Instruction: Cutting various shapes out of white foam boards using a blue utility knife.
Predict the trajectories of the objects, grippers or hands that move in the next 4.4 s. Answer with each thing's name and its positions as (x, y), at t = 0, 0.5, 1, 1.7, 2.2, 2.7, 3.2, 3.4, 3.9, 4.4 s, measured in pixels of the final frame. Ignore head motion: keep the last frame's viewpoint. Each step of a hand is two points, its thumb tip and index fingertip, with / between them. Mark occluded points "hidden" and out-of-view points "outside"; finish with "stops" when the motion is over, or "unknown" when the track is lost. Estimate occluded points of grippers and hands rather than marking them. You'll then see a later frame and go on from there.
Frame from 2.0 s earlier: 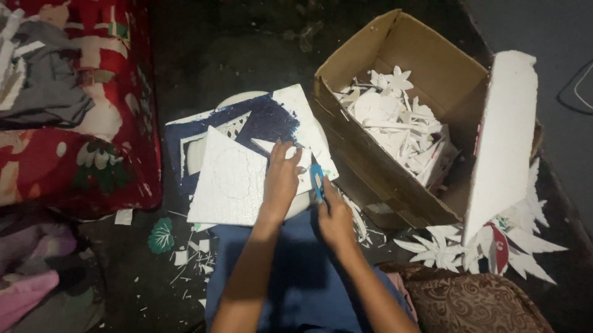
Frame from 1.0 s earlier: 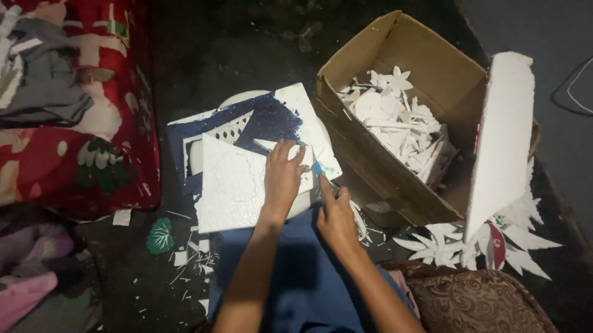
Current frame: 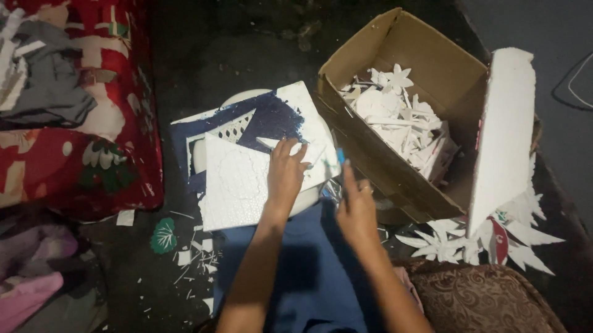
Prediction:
blue utility knife: (341, 158) (333, 163) (338, 156) (326, 164) (324, 169) (321, 162) (318, 164) (316, 163) (333, 153) (325, 168)
left hand: (310, 165)/(306, 147) (310, 165)/(305, 145) (309, 164)/(304, 144) (308, 164)/(304, 146) (308, 162)/(303, 144) (309, 161)/(304, 143) (308, 160)/(304, 143) (308, 161)/(303, 144) (307, 162)/(304, 146) (293, 160)/(291, 132)
right hand: (344, 203)/(346, 164) (344, 190)/(338, 164) (347, 186)/(344, 156) (339, 186)/(333, 161) (335, 190)/(329, 167) (333, 194)/(325, 168) (329, 199)/(323, 173) (326, 197)/(319, 171) (344, 184)/(339, 156) (337, 200)/(330, 171)

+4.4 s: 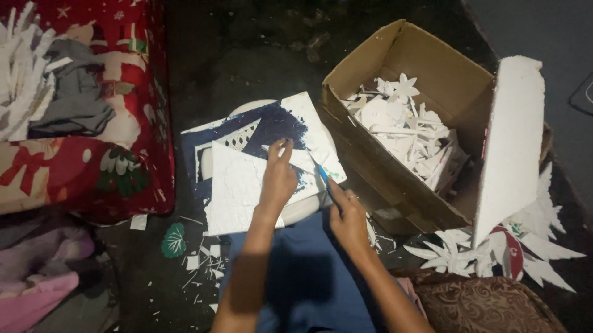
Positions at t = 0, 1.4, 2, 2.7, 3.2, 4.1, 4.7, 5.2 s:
blue utility knife: (323, 176) (312, 166) (307, 172) (320, 165) (308, 169) (307, 170) (298, 167) (314, 156)
left hand: (292, 168)/(291, 141) (296, 169)/(296, 157) (294, 168)/(294, 156) (289, 167)/(291, 155) stops
right hand: (336, 207)/(329, 179) (325, 197)/(316, 172) (320, 209)/(312, 181) (331, 195)/(326, 167) (322, 191)/(315, 167) (323, 203)/(315, 177) (314, 199)/(302, 174) (326, 192)/(320, 162)

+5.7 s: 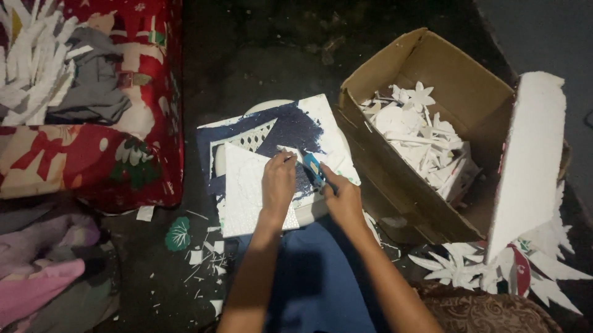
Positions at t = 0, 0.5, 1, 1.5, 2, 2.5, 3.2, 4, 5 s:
blue utility knife: (313, 167) (310, 172) (305, 165) (305, 171) (324, 161) (305, 167) (302, 163) (296, 166) (353, 195)
left hand: (292, 166)/(297, 158) (291, 166)/(296, 158) (291, 167)/(296, 159) (290, 168)/(296, 159) (290, 166)/(294, 158) (282, 164)/(286, 153) (281, 166)/(286, 153) (284, 167)/(286, 154) (314, 179)/(304, 161)
right hand: (327, 190)/(322, 167) (326, 194)/(318, 171) (321, 197)/(311, 175) (320, 205)/(309, 183) (333, 188)/(329, 160) (320, 189)/(313, 167) (318, 193)/(309, 170) (310, 197)/(300, 173) (360, 224)/(359, 198)

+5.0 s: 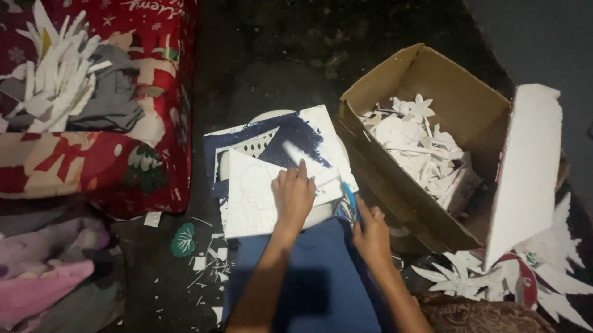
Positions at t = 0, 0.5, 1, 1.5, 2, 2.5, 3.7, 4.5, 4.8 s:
blue utility knife: (350, 197) (355, 205) (361, 206) (393, 210) (417, 213) (333, 204) (316, 190) (336, 193) (329, 192)
small pointed white foam piece: (307, 163) (320, 160) (323, 159) (329, 150) (331, 164) (316, 165) stops
left hand: (312, 180)/(303, 163) (317, 171)/(312, 147) (319, 169)/(307, 149) (322, 164)/(319, 153) (329, 170)/(320, 160) (312, 160)/(312, 140) (315, 162)/(322, 136) stops
right hand: (357, 225)/(356, 200) (362, 228)/(360, 206) (366, 229)/(366, 209) (392, 230)/(397, 212) (413, 234)/(422, 218) (346, 228)/(340, 209) (334, 216)/(324, 194) (348, 212)/(341, 195) (340, 207)/(334, 194)

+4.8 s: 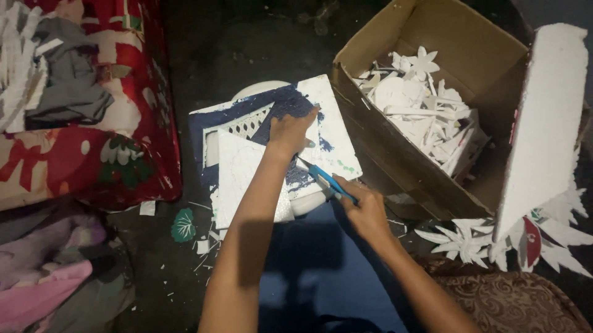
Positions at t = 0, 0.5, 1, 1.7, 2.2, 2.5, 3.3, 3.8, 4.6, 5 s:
blue utility knife: (327, 179) (323, 177) (335, 194) (326, 190) (316, 176) (312, 171) (330, 176) (333, 179) (319, 195) (320, 171)
right hand: (340, 197)/(333, 182) (340, 198)/(331, 178) (347, 216)/(341, 196) (346, 208)/(333, 193) (337, 207)/(324, 184) (333, 206)/(323, 181) (343, 196)/(334, 176) (348, 197)/(338, 175) (334, 210)/(323, 192) (339, 201)/(329, 178)

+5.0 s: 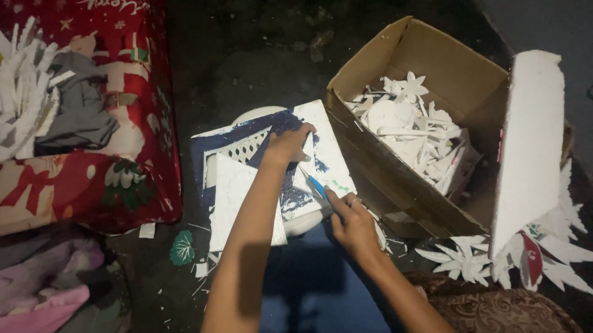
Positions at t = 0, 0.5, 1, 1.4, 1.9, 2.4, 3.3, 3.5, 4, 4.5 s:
blue utility knife: (318, 188) (310, 179) (321, 189) (330, 187) (331, 184) (325, 182) (366, 172) (366, 183) (317, 178) (315, 175)
left hand: (306, 159)/(312, 131) (305, 156)/(312, 131) (305, 159)/(310, 133) (305, 160)/(310, 137) (306, 156)/(311, 130) (306, 156)/(310, 130) (314, 193)/(312, 175) stops
right hand: (337, 216)/(327, 195) (328, 209)/(319, 186) (343, 221)/(331, 198) (343, 204)/(334, 188) (342, 202)/(334, 181) (335, 202)/(331, 180) (370, 198)/(370, 175) (369, 202)/(369, 178) (335, 207)/(325, 184) (337, 212)/(326, 184)

